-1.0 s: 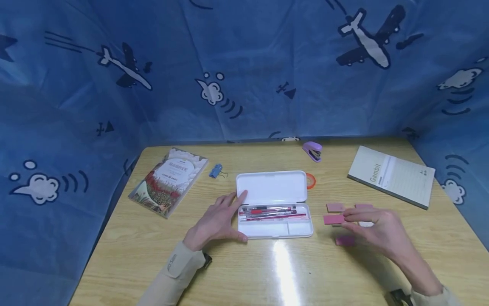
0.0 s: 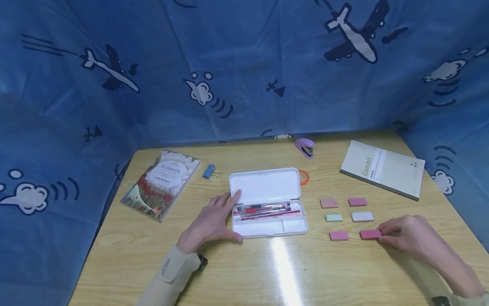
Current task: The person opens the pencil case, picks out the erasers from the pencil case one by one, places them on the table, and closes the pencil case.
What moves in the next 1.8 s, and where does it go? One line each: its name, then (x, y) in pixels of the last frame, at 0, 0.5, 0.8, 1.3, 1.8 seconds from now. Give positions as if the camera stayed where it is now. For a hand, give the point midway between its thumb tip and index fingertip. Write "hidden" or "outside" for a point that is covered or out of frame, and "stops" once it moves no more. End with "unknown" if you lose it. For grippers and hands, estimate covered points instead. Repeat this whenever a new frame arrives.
right hand: (371, 233) (371, 233) (360, 220) (294, 178) (293, 178)

